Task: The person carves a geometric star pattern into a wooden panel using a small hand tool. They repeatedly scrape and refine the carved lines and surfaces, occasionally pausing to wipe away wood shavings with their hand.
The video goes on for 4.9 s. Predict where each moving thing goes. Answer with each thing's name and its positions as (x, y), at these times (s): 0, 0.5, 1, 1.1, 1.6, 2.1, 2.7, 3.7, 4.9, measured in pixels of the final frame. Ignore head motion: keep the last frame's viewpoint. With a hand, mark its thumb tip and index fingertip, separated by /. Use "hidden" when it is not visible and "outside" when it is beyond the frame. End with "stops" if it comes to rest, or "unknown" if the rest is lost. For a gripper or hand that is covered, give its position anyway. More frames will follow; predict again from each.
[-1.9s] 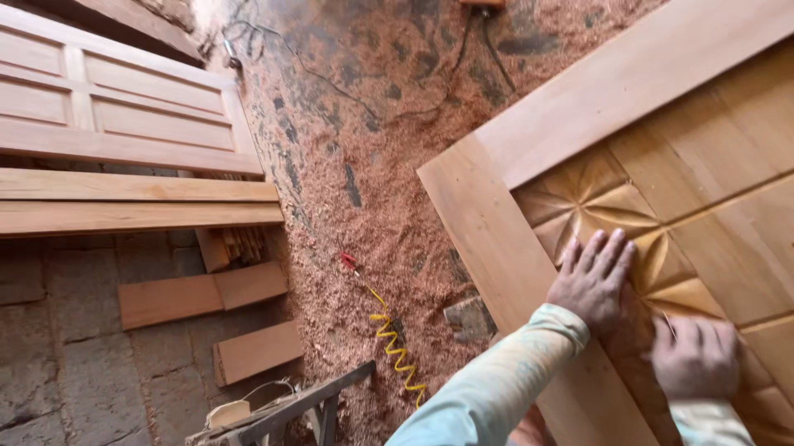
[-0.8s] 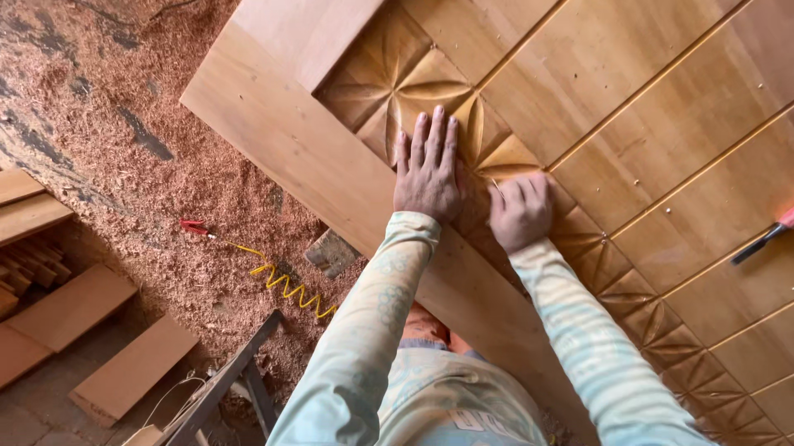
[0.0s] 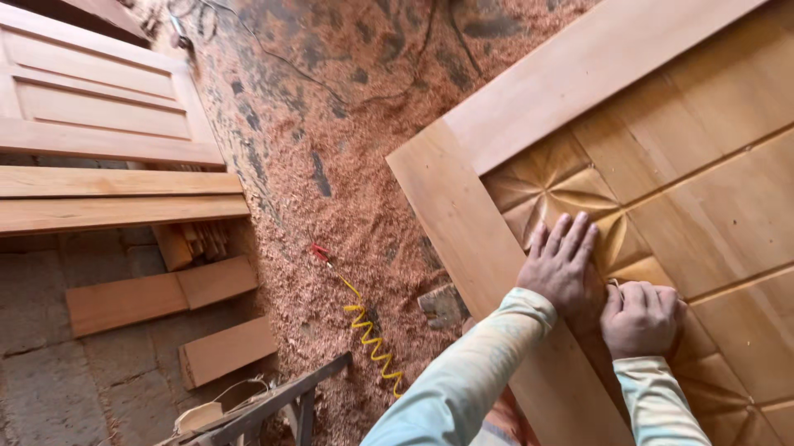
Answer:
small folded piece of reddish-brown sandpaper: (614, 285) (627, 291) (635, 310) (635, 305) (619, 285) (636, 301) hidden hidden hidden
left hand: (587, 270)/(589, 228) (594, 278)/(592, 232) (587, 271)/(589, 228) (587, 269)/(588, 226) (590, 272)/(590, 228) (603, 285)/(606, 238) (593, 275)/(602, 235) (590, 275)/(599, 237) (586, 273)/(600, 233)
right hand: (613, 289)/(623, 300) (622, 291)/(631, 307) (625, 298)/(636, 312) (625, 295)/(636, 310) (618, 287)/(628, 300) (627, 303)/(638, 313) (619, 305)/(630, 313) (611, 340)/(620, 330) (561, 368)/(599, 323)

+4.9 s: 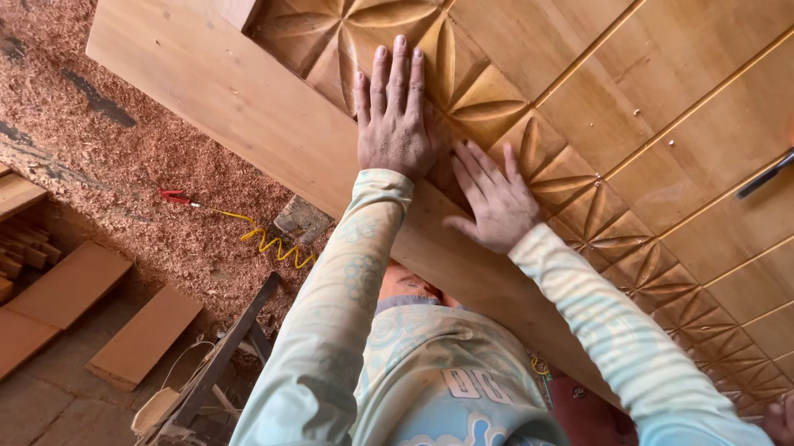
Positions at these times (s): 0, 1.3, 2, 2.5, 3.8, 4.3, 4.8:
left hand: (421, 110)/(413, 51) (419, 106)/(409, 50) (417, 106)/(411, 50) (411, 103)/(410, 48) (418, 105)/(408, 50) (427, 107)/(429, 57) (390, 113)/(392, 68)
right hand: (440, 222)/(457, 157) (438, 210)/(455, 151) (430, 213)/(455, 142) (436, 214)/(464, 141) (439, 197)/(464, 132) (432, 165)/(435, 137) (456, 161)/(449, 129)

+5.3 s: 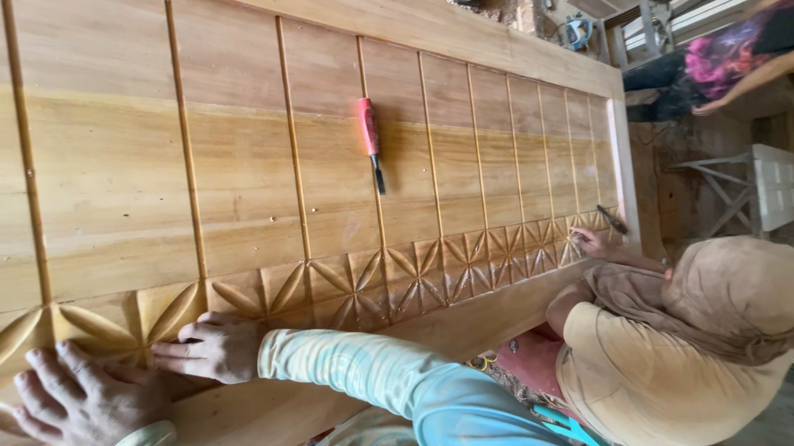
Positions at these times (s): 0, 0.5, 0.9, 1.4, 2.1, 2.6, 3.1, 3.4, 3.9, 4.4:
small folded piece of reddish-brown sandpaper: (150, 356) (154, 358) (158, 359) (162, 362) (249, 301) (240, 345) (252, 347) stops
left hand: (108, 378)/(73, 359) (120, 371)/(53, 359) (132, 366)/(64, 351) (121, 363)/(66, 346) (113, 374)/(55, 347) (112, 372)/(54, 347) (115, 396)/(83, 372) outside/(176, 423) outside/(212, 432) (213, 403)/(198, 367)
right hand: (200, 361)/(162, 356) (218, 364)/(187, 362) (212, 364)/(187, 353) (203, 365)/(176, 358) (265, 297)/(249, 293) (251, 347)/(239, 338) (257, 345)/(261, 339) (257, 348)/(262, 344) (249, 354)/(263, 355) (240, 347)/(258, 350)

